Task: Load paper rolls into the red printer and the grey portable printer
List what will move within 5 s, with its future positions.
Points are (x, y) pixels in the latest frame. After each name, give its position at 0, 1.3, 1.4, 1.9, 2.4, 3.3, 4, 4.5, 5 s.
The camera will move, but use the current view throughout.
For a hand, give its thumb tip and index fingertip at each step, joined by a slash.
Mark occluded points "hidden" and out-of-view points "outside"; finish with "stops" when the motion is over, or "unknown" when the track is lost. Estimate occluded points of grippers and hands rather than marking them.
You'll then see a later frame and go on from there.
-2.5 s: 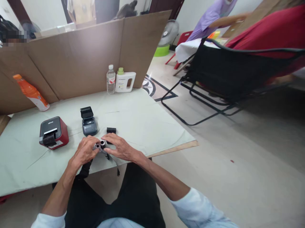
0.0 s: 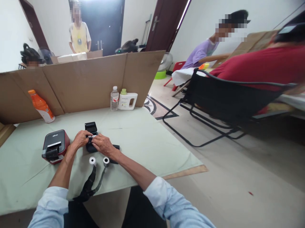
black paper roll: (116, 148) (116, 148) (116, 148) (116, 148) (116, 148) (119, 163) (121, 166) (117, 167) (118, 166)
left hand: (87, 139)/(93, 136) (86, 135)/(88, 130) (85, 137)/(89, 133) (91, 153)/(90, 136) (93, 152)/(90, 136) (87, 157)/(88, 148) (87, 161)/(89, 157) (86, 161)/(89, 156) (86, 166)/(89, 161)
right hand: (92, 143)/(92, 144) (92, 145)/(93, 147) (92, 145)/(93, 146) (92, 147)/(91, 142) (96, 149)/(95, 136) (115, 147)/(113, 143) stops

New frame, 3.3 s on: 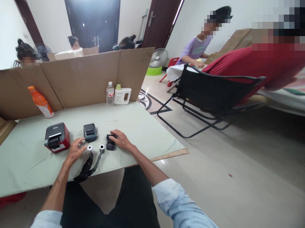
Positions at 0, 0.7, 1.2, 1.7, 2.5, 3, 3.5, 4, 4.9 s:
grey portable printer: (91, 132) (91, 132) (91, 132) (91, 132) (90, 133) (90, 134) (91, 134) (101, 128) (103, 129)
left hand: (86, 146)/(86, 139) (86, 150)/(87, 146) (85, 150)/(87, 146) (85, 154)/(87, 149) (90, 141)/(88, 128) (91, 142)/(88, 130) (92, 142)/(88, 131) (102, 136)/(99, 125) (99, 134)/(100, 131)
right hand: (110, 137)/(109, 134) (110, 137)/(108, 135) (109, 136)/(108, 135) (109, 137)/(108, 135) (100, 132)/(99, 128) (97, 138)/(95, 130) (97, 139)/(95, 130) (106, 135)/(105, 125) (108, 136)/(106, 128)

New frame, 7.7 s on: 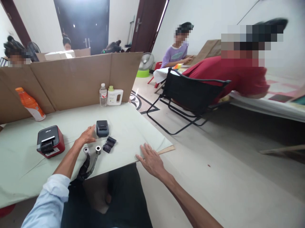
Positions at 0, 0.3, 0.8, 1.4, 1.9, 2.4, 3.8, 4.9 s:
red printer: (51, 141) (51, 141) (51, 141) (51, 141) (51, 141) (53, 142) (83, 134) (83, 134)
left hand: (96, 141)/(97, 127) (100, 137)/(105, 120) (101, 136)/(104, 119) (103, 137)/(103, 120) (36, 138)/(30, 136) (46, 140)/(47, 137) (74, 140)/(75, 132) (78, 143)/(77, 137)
right hand: (137, 155)/(140, 146) (137, 154)/(140, 146) (137, 154)/(140, 145) (140, 158)/(144, 149) (99, 141)/(99, 133) unknown

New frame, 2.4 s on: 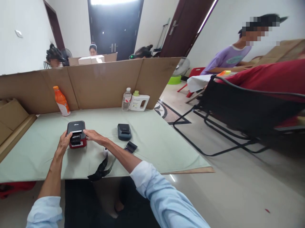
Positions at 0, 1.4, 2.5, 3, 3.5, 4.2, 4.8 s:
red printer: (77, 134) (105, 132) (106, 132) (105, 131) (106, 132) (104, 131) (106, 126)
black-wrapped paper roll with white end: hidden hidden hidden hidden hidden (102, 134) (103, 122)
left hand: (73, 131)/(72, 129) (97, 135)/(97, 129) (99, 139)/(99, 133) (99, 139)/(98, 134) (99, 138)/(98, 135) (97, 128)/(99, 121) (102, 129)/(102, 125)

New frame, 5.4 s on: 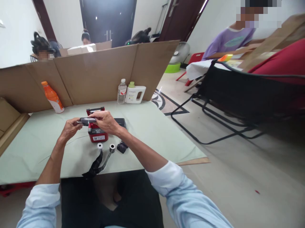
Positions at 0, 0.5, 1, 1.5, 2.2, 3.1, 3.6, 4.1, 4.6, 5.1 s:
black-wrapped paper roll with white end: (86, 121) (114, 131) (140, 136) (140, 145) (132, 141) (120, 144) stops
black paper roll: (122, 147) (122, 147) (122, 147) (126, 141) (121, 145) (115, 145) (115, 145) (116, 146) hidden hidden
left hand: (85, 124)/(85, 122) (113, 132)/(119, 130) (139, 137)/(145, 135) (123, 137)/(128, 139) (119, 147)/(122, 145) (110, 147)/(115, 143) (110, 148)/(114, 143) (101, 150)/(102, 139) (96, 147)/(99, 143) (93, 146)/(97, 141)
right hand: (92, 119)/(87, 121) (136, 146)/(130, 139) (141, 137)/(136, 135) (142, 145)/(137, 145) (132, 141)/(128, 140) (122, 134)/(126, 124) (120, 129)/(120, 122) (122, 129)/(120, 123) (111, 145)/(107, 144) (100, 148)/(99, 137)

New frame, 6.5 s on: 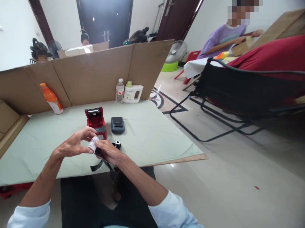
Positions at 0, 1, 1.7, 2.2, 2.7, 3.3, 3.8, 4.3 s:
white paper roll with long black tail: (93, 144) (100, 140) (100, 148) (101, 150) (96, 139) (96, 122) (96, 123) (96, 126)
left hand: (94, 152)/(97, 136) (100, 148)/(100, 128) (99, 154)/(105, 137) (99, 157)/(102, 139) (92, 146)/(99, 138) (90, 123)/(95, 121) (90, 124)/(95, 121) (87, 120)/(89, 116)
right hand: (95, 141)/(93, 147) (102, 139)/(99, 145) (99, 147)/(99, 151) (103, 148)/(100, 154) (95, 137)/(93, 140) (94, 133)/(94, 133) (95, 134)/(96, 136) (94, 135)/(94, 138)

